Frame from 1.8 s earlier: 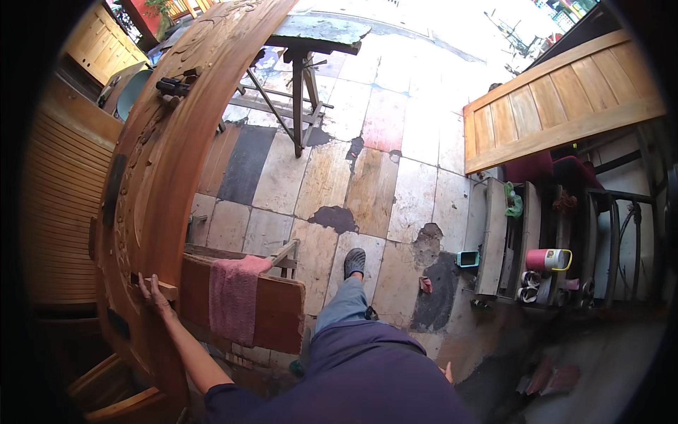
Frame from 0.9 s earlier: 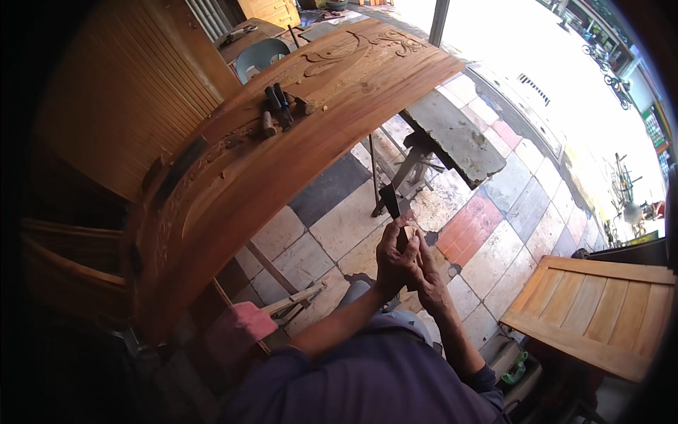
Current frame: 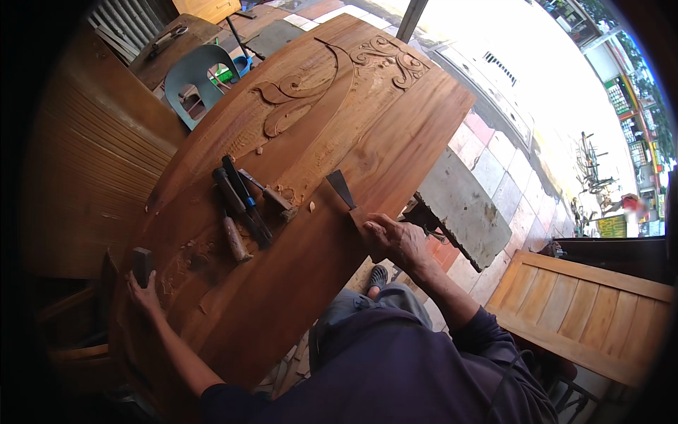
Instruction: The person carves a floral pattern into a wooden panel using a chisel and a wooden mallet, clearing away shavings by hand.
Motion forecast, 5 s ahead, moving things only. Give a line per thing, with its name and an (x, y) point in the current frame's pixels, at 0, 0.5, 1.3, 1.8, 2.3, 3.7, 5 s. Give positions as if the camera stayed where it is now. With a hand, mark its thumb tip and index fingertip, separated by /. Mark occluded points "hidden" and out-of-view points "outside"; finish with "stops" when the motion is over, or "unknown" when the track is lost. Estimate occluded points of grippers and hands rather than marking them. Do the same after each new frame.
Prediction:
wide flat chisel with wooden handle: (357, 214) (370, 200) (393, 177) (396, 151) (394, 151) (391, 151) (383, 144)
dark wooden block mallet: (141, 267) (378, 172) (486, 191) (472, 196) (447, 188) (444, 188) (440, 177)
left hand: (149, 272)/(129, 269) (392, 201)/(344, 174) (412, 193)/(417, 172) (426, 176)/(411, 152) (424, 174)/(406, 150) (420, 175)/(402, 152) (416, 169)/(396, 146)
right hand: (367, 229)/(374, 213) (369, 283)/(369, 190) (456, 221)/(460, 212) (443, 224)/(445, 221) (414, 217)/(447, 196) (411, 217)/(454, 194) (407, 209)/(431, 193)

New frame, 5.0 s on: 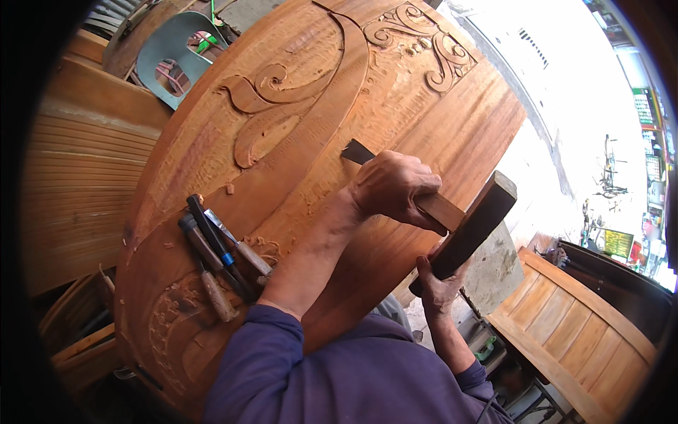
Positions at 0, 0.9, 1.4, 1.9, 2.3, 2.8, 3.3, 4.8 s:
wide flat chisel with wooden handle: (403, 187) (406, 191) (404, 182) (409, 186) (398, 174) (391, 204) (379, 263) (379, 196)
dark wooden block mallet: (467, 232) (485, 256) (460, 236) (483, 253) (458, 229) (460, 186) (431, 155) (431, 155)
left hand: (441, 231)/(421, 193) (440, 238)/(426, 200) (440, 227)/(422, 189) (446, 230)/(428, 191) (438, 219)/(420, 183) (442, 251)/(415, 212) (420, 270)/(414, 257) (402, 188)/(397, 199)
right hand: (420, 260)/(452, 244) (435, 272)/(457, 261) (418, 262)/(451, 245) (427, 263)/(451, 253) (416, 257)/(450, 239) (442, 228)/(473, 202) (422, 258)/(422, 221) (394, 227)/(389, 205)

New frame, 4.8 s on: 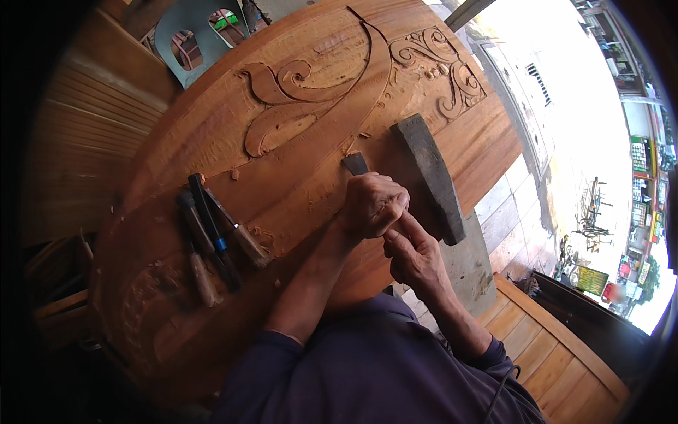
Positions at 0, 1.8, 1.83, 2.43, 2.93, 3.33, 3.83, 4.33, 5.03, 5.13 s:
wide flat chisel with wooden handle: (379, 204) (389, 200) (387, 199) (392, 194) (400, 186) (372, 231) (374, 216) stops
left hand: (403, 200)/(395, 209) (409, 184)/(396, 197) (408, 184)/(397, 198) (408, 174)/(397, 191) (430, 191)/(415, 192) (401, 233)/(385, 234) (400, 219)/(385, 224) (403, 216)/(388, 221) (402, 210)/(389, 216) (401, 210)/(388, 215)
right hand: (390, 235)/(385, 214) (443, 228)/(420, 225) (449, 237)/(427, 231) (444, 213)/(423, 214) (419, 214)/(422, 200) (385, 255)/(384, 243) (387, 240)/(386, 228) (409, 251)/(402, 236) (440, 258)/(419, 254) (442, 266)/(419, 260)

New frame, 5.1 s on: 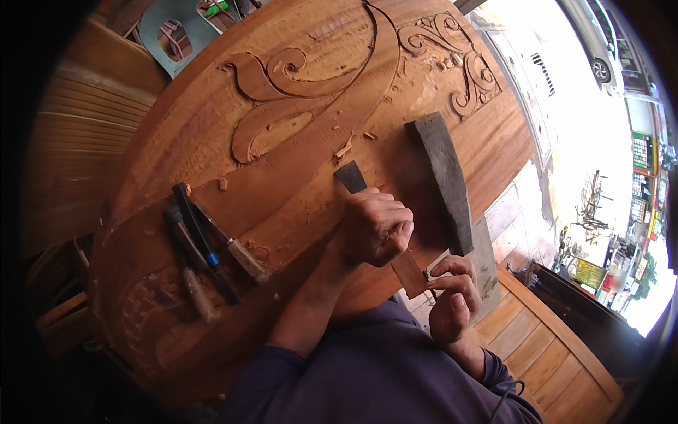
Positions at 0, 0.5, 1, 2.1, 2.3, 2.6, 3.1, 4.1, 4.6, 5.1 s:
wide flat chisel with wooden handle: (383, 229) (385, 212) (390, 212) (365, 297) (362, 279) (373, 256) (359, 263) (361, 259) (363, 267) (364, 269)
dark wooden block mallet: (445, 180) (445, 180) (445, 180) (473, 104) (468, 115) stops
left hand: (409, 223)/(393, 227) (409, 211)/(393, 217) (416, 190)/(400, 203) (392, 288)/(387, 283) (391, 272)/(400, 255) (413, 270)/(423, 239) (392, 272)/(377, 270) (384, 257)/(370, 259) (384, 267)/(371, 266) (384, 265)/(371, 266)
right hand: (450, 289)/(426, 278) (445, 252)/(422, 249) (463, 236)/(439, 242) (457, 134)/(480, 100) (424, 254)/(415, 221) (403, 285)/(391, 257) (372, 290)/(364, 284) (411, 295)/(386, 286) (413, 314)/(394, 300) (417, 320)/(400, 309)

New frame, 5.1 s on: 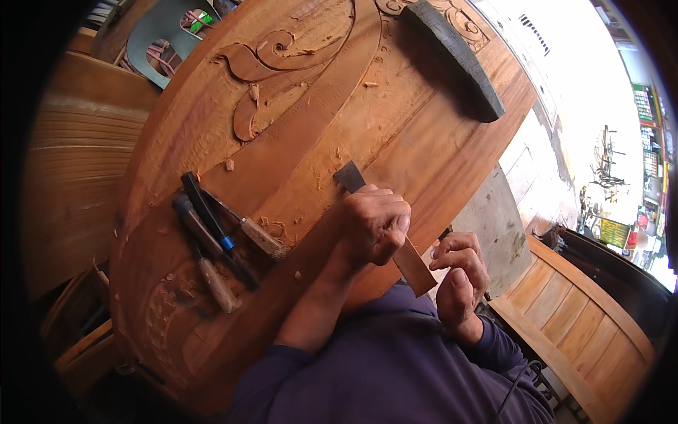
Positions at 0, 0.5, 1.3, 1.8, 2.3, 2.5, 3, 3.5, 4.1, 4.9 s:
wide flat chisel with wooden handle: (386, 229) (389, 223) (381, 225) (385, 219) (378, 213) (388, 230) (387, 214) (390, 209) (389, 205) (363, 245)
left hand: (406, 221)/(393, 225) (405, 202)/(393, 213) (404, 214)/(392, 223) (405, 206)/(394, 216) (400, 199)/(389, 209) (414, 224)/(400, 229) (417, 215)/(398, 219) (418, 209)/(403, 213) (412, 203)/(397, 209) (392, 251)/(376, 252)
right hand: (450, 274)/(431, 267) (441, 257)/(420, 251) (438, 281)/(423, 269) (430, 266)/(414, 255) (428, 260)/(415, 252) (412, 264)/(420, 234) (402, 243)/(408, 235) (408, 236)/(414, 228) (402, 236)/(406, 226) (380, 275)/(380, 261)

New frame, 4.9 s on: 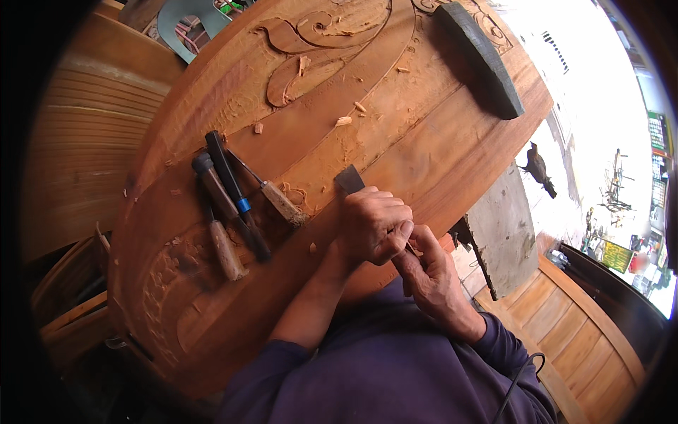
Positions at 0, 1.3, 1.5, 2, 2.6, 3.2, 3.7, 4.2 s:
wide flat chisel with wooden handle: (381, 223) (388, 219) (390, 211) (385, 197) (382, 178) (397, 192) (398, 190) (397, 195)
left hand: (411, 231)/(394, 231) (417, 207)/(400, 217) (418, 207)/(402, 216) (412, 189)/(397, 199) (404, 171)/(394, 181) (425, 192)/(403, 200) (426, 190)/(407, 197) (421, 188)/(403, 194)
right hand: (396, 254)/(396, 242) (398, 237)/(398, 228) (403, 238)/(402, 229) (398, 219)/(397, 204) (391, 215)/(391, 191) (406, 215)/(406, 206) (411, 215)/(409, 208) (458, 231)/(429, 228)

